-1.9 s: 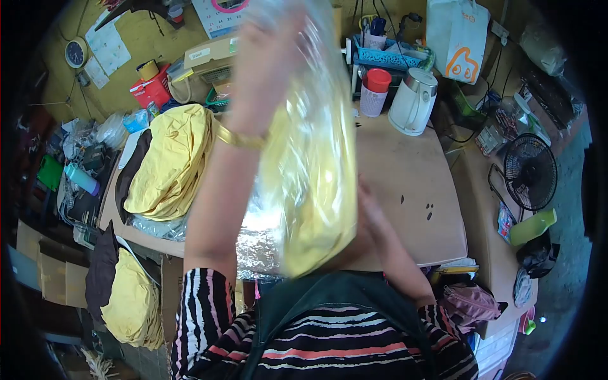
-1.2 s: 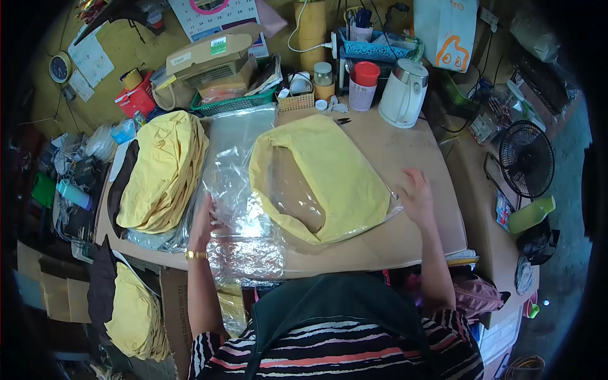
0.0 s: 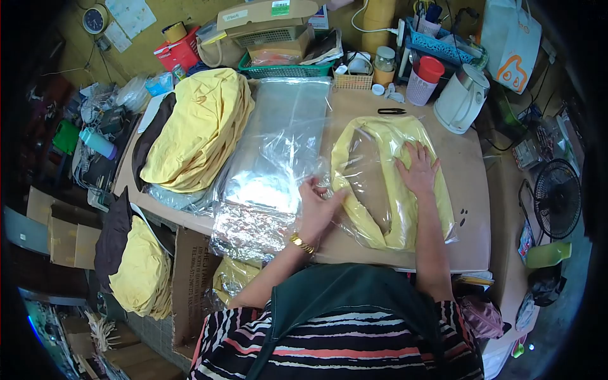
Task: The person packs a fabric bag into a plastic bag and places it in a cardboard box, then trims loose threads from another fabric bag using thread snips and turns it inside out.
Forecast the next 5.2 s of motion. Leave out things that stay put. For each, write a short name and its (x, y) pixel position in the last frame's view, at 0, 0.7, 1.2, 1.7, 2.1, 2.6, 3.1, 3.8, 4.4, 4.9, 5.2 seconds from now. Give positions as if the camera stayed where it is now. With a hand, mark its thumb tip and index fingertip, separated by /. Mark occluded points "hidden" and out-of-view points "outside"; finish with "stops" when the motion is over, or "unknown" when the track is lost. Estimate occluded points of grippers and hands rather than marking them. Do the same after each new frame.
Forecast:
yellow fabric bag: (394, 182) (396, 182) (389, 179) (391, 181) (390, 184) (330, 167) (227, 273) (219, 284) stops
clear plastic bag: (371, 185) (360, 183) (352, 179) (355, 182) (344, 189) (276, 192) (215, 289) stops
black thread snips: (391, 111) (391, 111) (391, 111) (391, 111) (391, 111) (391, 111) (391, 111) (391, 111) (385, 125) (383, 138) (383, 139)
left hand: (341, 185)/(317, 174) (275, 209)/(269, 198) (262, 189)/(255, 179) (310, 173)/(302, 153) (274, 177)/(244, 160) (207, 226)/(207, 213) (225, 326)/(225, 322) (184, 263)/(179, 260) (318, 313)/(342, 312) outside outside
right hand: (397, 162)/(409, 144) (398, 157)/(411, 143) (397, 145)/(408, 132) (383, 146)/(392, 130) (434, 161)/(445, 143) (399, 146)/(394, 129) (204, 253)/(204, 252) (259, 197)/(254, 193) (376, 138)/(384, 125) (374, 149)/(380, 139) (374, 151)/(380, 141)

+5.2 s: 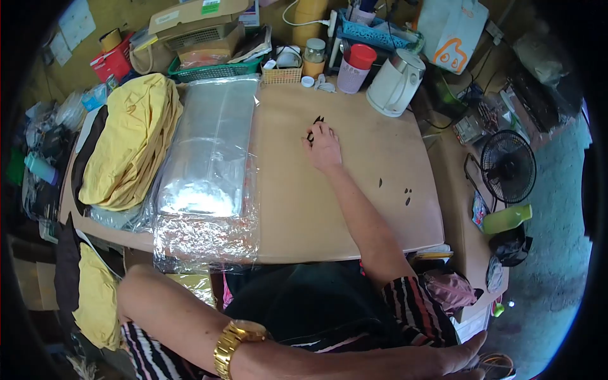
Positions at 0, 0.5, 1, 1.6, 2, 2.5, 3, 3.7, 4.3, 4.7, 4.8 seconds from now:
black thread snips: (314, 129) (313, 128) (314, 129) (316, 129) (317, 128) (335, 114) (326, 194) (376, 182) (418, 171) (300, 184) (289, 198)
yellow fabric bag with brown lining: (123, 139) (123, 139) (123, 139) (123, 139) (123, 136) (169, 151) (289, 186) (312, 153) (302, 181) stops
left hand: outside outside (399, 271)/(424, 233) (260, 298)/(269, 274) (114, 178)/(105, 166) (236, 172)/(232, 151) (261, 289)/(284, 272) (203, 117)/(200, 115) (210, 220)/(211, 213) (238, 244)/(247, 226) (236, 217)/(239, 199)
right hand: (306, 143)/(311, 131) (304, 140)/(309, 130) (304, 140)/(309, 129) (307, 138)/(313, 129) (312, 134)/(320, 128) (310, 112)/(304, 116) (334, 195)/(316, 179) (387, 85)/(392, 82) (402, 170)/(403, 169) (282, 195)/(289, 170) (281, 205)/(290, 181)

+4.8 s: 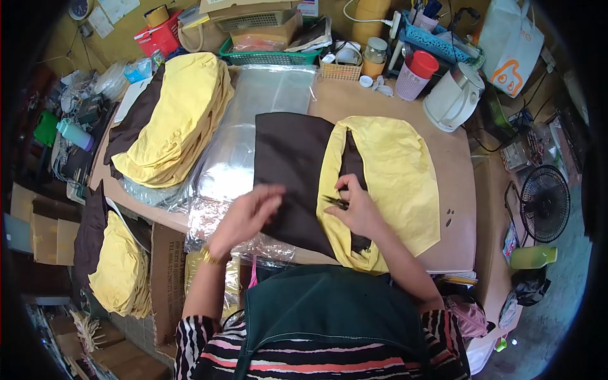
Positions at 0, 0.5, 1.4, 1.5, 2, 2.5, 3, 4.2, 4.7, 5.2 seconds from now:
black thread snips: (337, 202) (329, 214) (384, 185) (391, 184) (417, 189) (395, 188) (365, 164) (336, 169) (274, 127) (326, 156)
yellow fabric bag with brown lining: (347, 185) (335, 190) (352, 190) (354, 189) (358, 193) (359, 193) (356, 187) (345, 187) (342, 183) (340, 200)
left hand: (281, 215)/(288, 198) (322, 195)/(316, 163) (307, 197)/(296, 162) (324, 224)/(324, 187) (290, 191)/(278, 173) (315, 175)/(315, 165) (332, 169)/(328, 169) (93, 342)/(61, 294) unknown
right hand: (328, 209)/(341, 186) (320, 221)/(335, 201) (373, 188)/(373, 177) (378, 186)/(378, 174) (408, 186)/(406, 180) (398, 186)/(401, 176) (351, 163)/(362, 153) (331, 171)/(335, 158) (273, 127)/(277, 123) (315, 153)/(322, 152)

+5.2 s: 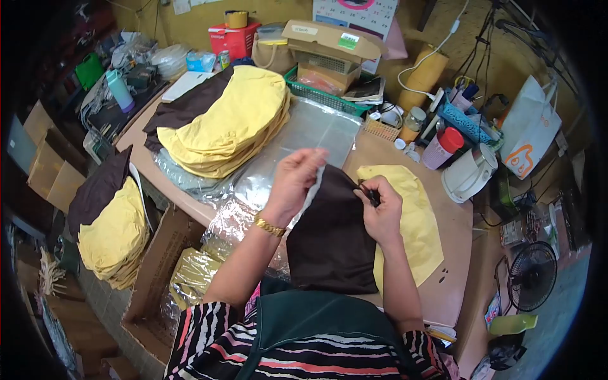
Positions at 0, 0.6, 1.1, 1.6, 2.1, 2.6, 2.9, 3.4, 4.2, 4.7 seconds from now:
black thread snips: (369, 194) (383, 209) (386, 198) (400, 190) (432, 161) (461, 154) (437, 179) (399, 214) (367, 213) (346, 227)
yellow fabric bag with brown lining: (366, 233) (373, 236) (384, 242) (384, 243) (386, 230) (385, 210) (378, 218) (396, 237) (394, 236) (391, 235)
left hand: (313, 151)/(319, 151) (339, 173)/(345, 174) (353, 175)/(357, 188) (339, 169)/(346, 184) (364, 189)/(354, 183) (296, 174)/(278, 144) (333, 179)/(321, 165) (306, 197)/(300, 187) (329, 220)/(330, 229) (329, 220)/(329, 228)
right hand: (360, 189)/(367, 189) (376, 204)/(383, 200) (386, 202)/(397, 196) (383, 183)/(388, 181) (420, 150)/(424, 154) (452, 143)/(451, 146) (384, 183)/(390, 167) (395, 219)/(392, 209) (363, 216)/(368, 209) (345, 229)/(354, 222)

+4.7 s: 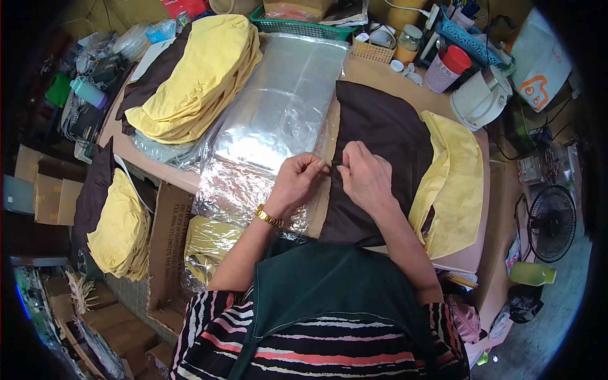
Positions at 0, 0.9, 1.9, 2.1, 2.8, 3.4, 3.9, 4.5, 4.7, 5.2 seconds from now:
black thread snips: (342, 167) (384, 135) (364, 149) (373, 143) (344, 176) (343, 176) (385, 164) (376, 167) (346, 174) (367, 155)
yellow fabric bag with brown lining: (399, 173) (409, 166) (404, 163) (409, 162) (402, 157) stops
left hand: (322, 162)/(324, 171) (340, 178)/(332, 181) (338, 179)/(329, 185) (336, 183)/(327, 188) (321, 168)/(327, 177) (325, 171)/(330, 181) (299, 151)/(301, 150) (322, 167)/(319, 178) (323, 166)/(321, 176) (334, 164)/(329, 167)
right hand: (343, 170)/(350, 161) (377, 138)/(387, 130) (355, 154)/(366, 143) (364, 144)/(378, 135) (349, 182)/(356, 170) (348, 182)/(355, 174) (376, 163)/(390, 153) (368, 169)/(376, 158) (348, 180)/(353, 166) (357, 153)/(371, 148)

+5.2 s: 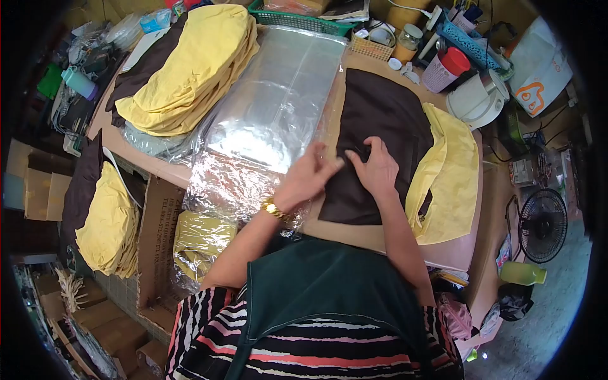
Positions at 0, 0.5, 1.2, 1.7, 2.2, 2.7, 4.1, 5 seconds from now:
black thread snips: (364, 152) (354, 149) (356, 156) (345, 160) (369, 150) (388, 150) (372, 135) (405, 138)
yellow fabric bag with brown lining: (402, 155) (407, 153) (407, 146) (406, 147) (405, 148) (414, 151) (419, 157) (418, 159)
left hand: (331, 160)/(325, 163) (333, 179)/(323, 185) (321, 151)/(327, 158) (327, 156)/(329, 163) (301, 155)/(303, 165) (345, 175)/(335, 174) (324, 195)/(310, 185) (327, 159)/(330, 162)
right hand: (354, 150)/(369, 145) (350, 149)/(361, 144) (355, 162)/(362, 148) (350, 167)/(353, 159) (361, 153)/(376, 136) (385, 151)/(393, 145) (365, 140)/(372, 137) (390, 132)/(399, 136)

